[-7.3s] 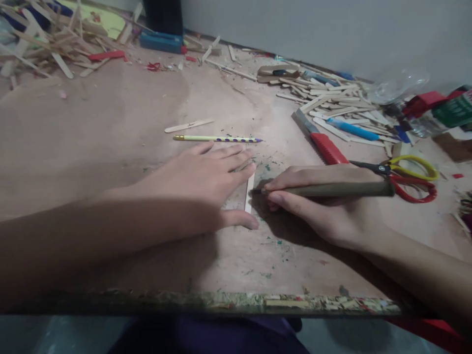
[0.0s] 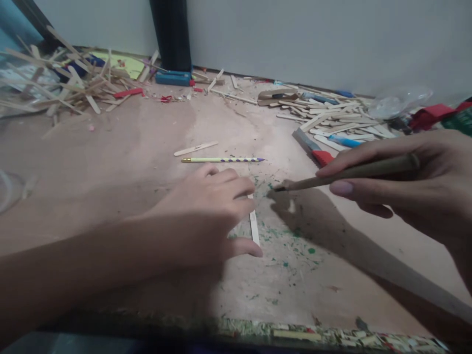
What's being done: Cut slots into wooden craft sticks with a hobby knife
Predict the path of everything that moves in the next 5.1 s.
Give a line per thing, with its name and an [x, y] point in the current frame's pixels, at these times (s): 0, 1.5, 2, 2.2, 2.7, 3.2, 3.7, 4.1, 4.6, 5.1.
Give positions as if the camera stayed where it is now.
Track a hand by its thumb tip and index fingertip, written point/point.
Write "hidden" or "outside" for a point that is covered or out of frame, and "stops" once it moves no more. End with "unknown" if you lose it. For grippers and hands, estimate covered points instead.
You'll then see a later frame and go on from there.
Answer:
hobby knife with olive handle: [343, 175] [324, 199] [322, 197] [330, 204] [315, 192] [310, 193] [307, 184] [303, 187] [321, 200] [320, 197]
right hand: [314, 188]/[313, 184] [260, 203]/[273, 217] [259, 207]/[271, 215] [262, 211]/[270, 217] [245, 209]/[273, 215] [250, 210]/[277, 212] [251, 213]/[271, 206] [248, 208]/[275, 209] [256, 203]/[280, 210] [254, 220]/[278, 212]

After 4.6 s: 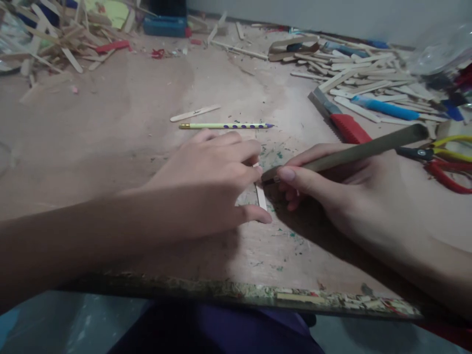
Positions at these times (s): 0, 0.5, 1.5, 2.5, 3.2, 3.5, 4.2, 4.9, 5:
hobby knife with olive handle: [343, 156] [342, 153] [352, 162] [354, 168] [342, 150] [357, 135] [341, 127] [327, 160] [324, 161]
wooden craft stick: [260, 189] [260, 188] [261, 189] [257, 188] [255, 190] [253, 184] [259, 175] stops
left hand: [261, 213]/[246, 185] [262, 214]/[245, 184] [268, 217]/[245, 187] [264, 218]/[247, 183] [262, 215]/[251, 180] [242, 190]/[280, 169] [240, 166]/[232, 180] stops
right hand: [262, 165]/[288, 175] [259, 184]/[286, 177] [263, 172]/[287, 184] [266, 172]/[286, 188] [260, 173]/[282, 179] [282, 158]/[294, 171] [314, 126]/[300, 144] [302, 165]/[283, 173] [297, 168]/[280, 176]

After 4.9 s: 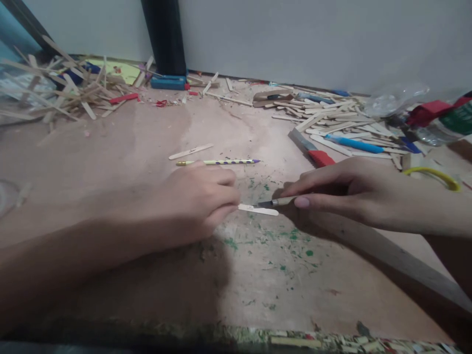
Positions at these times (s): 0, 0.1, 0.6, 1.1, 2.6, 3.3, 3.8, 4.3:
hobby knife with olive handle: [310, 196] [307, 196] [303, 199] [305, 202] [306, 208] [305, 217] [302, 214] [304, 213]
left hand: [232, 198]/[225, 214] [233, 199]/[226, 214] [231, 199]/[226, 215] [231, 199]/[226, 215] [231, 199]/[226, 215] [231, 200]/[230, 211] [239, 210]/[237, 223] [241, 214]/[262, 195]
right hand: [288, 201]/[274, 205] [284, 203]/[272, 207] [275, 209]/[265, 210] [274, 208]/[261, 211] [273, 214]/[262, 217] [274, 216]/[271, 228] [275, 213]/[258, 212] [274, 210]/[259, 213]

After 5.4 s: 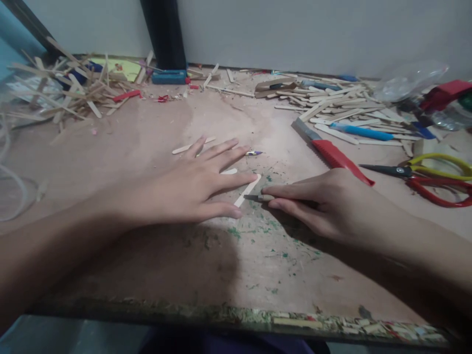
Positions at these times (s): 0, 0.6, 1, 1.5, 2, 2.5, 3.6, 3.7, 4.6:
hobby knife with olive handle: [302, 203] [304, 202] [301, 202] [301, 202] [305, 198] [310, 186] [361, 126] [334, 141] [349, 144]
wooden craft stick: [248, 191] [248, 192] [248, 192] [248, 192] [247, 191] [251, 192] [263, 155] [258, 140] [252, 206]
left hand: [243, 214]/[257, 180] [242, 215]/[258, 179] [243, 214]/[258, 179] [245, 216]/[259, 179] [239, 211]/[236, 190] [239, 211]/[219, 195] [225, 150]/[231, 157] [220, 141]/[226, 145] [232, 200]/[231, 214]
right hand: [268, 200]/[269, 220] [274, 202]/[269, 213] [270, 200]/[254, 207] [274, 198]/[260, 210] [276, 197]/[269, 209] [277, 184]/[270, 198] [323, 128]/[331, 136] [311, 146]/[314, 158] [293, 161]/[293, 158]

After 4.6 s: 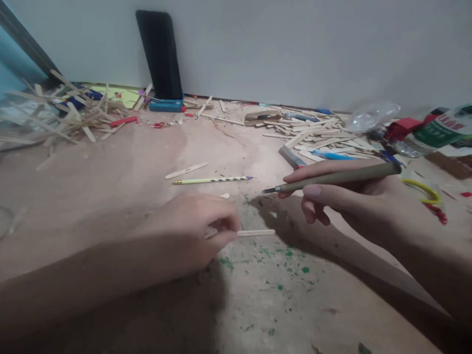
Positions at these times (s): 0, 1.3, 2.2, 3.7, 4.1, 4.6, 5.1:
hobby knife with olive handle: [332, 179] [310, 215] [299, 215] [300, 215] [301, 209] [307, 210] [307, 210]
wooden craft stick: [247, 233] [246, 232] [248, 233] [247, 231] [247, 232] [247, 249] [250, 246]
left hand: [226, 227]/[225, 241] [232, 228]/[227, 244] [237, 223]/[228, 243] [222, 251]/[219, 256] [223, 241]/[212, 253] [242, 242]/[236, 266] [225, 218]/[225, 233]
right hand: [283, 192]/[283, 188] [256, 221]/[268, 233] [250, 224]/[266, 234] [247, 226]/[265, 227] [250, 220]/[272, 228] [245, 220]/[268, 228] [250, 216]/[270, 226]

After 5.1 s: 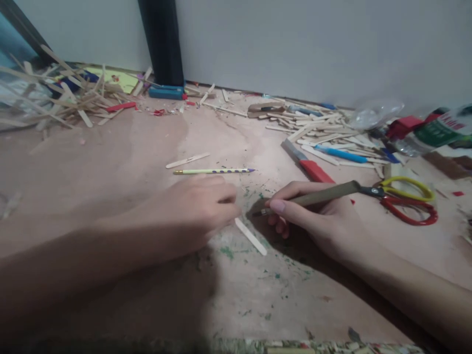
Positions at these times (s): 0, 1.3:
hobby knife with olive handle: [308, 199] [307, 210]
wooden craft stick: [249, 234] [243, 218]
left hand: [224, 207]/[223, 221] [225, 215]/[220, 231]
right hand: [252, 203]/[270, 215] [253, 214]/[263, 223]

